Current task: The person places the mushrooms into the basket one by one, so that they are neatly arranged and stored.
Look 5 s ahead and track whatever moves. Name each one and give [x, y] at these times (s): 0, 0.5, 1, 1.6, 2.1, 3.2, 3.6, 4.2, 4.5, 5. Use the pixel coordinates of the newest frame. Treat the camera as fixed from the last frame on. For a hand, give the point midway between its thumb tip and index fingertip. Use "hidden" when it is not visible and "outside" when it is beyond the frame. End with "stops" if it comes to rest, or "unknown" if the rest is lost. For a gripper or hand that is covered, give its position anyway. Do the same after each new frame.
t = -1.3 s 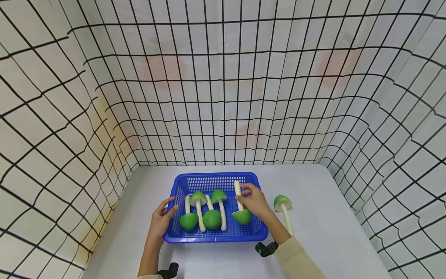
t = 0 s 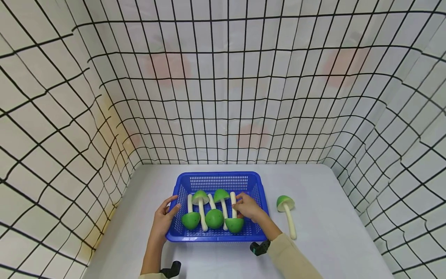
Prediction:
right hand: [237, 201] [238, 204] [237, 205] [237, 204] [238, 199] [254, 191] [268, 191] [280, 197] [284, 200] [291, 206]

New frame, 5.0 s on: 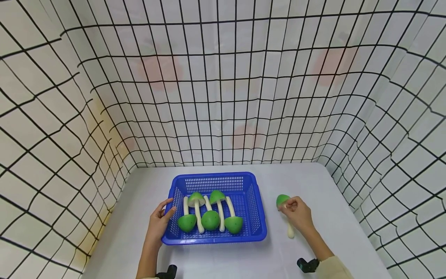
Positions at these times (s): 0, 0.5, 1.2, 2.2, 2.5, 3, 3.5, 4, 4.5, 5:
green-capped toy mushroom: [286, 212] [281, 212] [283, 211] [279, 194] [274, 190] [264, 189] [258, 190] [250, 191] [243, 195] [240, 195]
right hand: [286, 205] [284, 212] [284, 210] [280, 195] [276, 191] [266, 190] [260, 190] [252, 192] [244, 195] [241, 194]

